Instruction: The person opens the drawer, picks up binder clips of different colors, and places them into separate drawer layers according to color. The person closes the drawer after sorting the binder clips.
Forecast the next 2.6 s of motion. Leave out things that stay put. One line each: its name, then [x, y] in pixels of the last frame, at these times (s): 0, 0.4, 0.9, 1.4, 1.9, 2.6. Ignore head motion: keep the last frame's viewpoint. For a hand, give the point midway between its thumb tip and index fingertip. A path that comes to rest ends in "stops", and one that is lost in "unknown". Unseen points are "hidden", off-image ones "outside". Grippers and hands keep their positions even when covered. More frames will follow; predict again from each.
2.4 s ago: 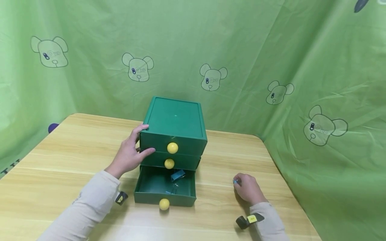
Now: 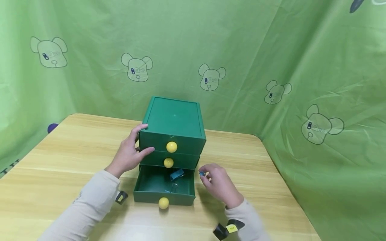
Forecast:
small blue binder clip: [203, 174] [191, 175] [181, 181] [181, 181] [181, 181] hidden
green drawer with yellow knob: [165, 189] [165, 189] [165, 189] [165, 189] [165, 185] [166, 173]
left hand: [160, 136] [161, 136] [160, 136] [148, 163] [153, 170] [152, 163]
right hand: [209, 173] [198, 175] [192, 174] [206, 165] [200, 172] [204, 161]

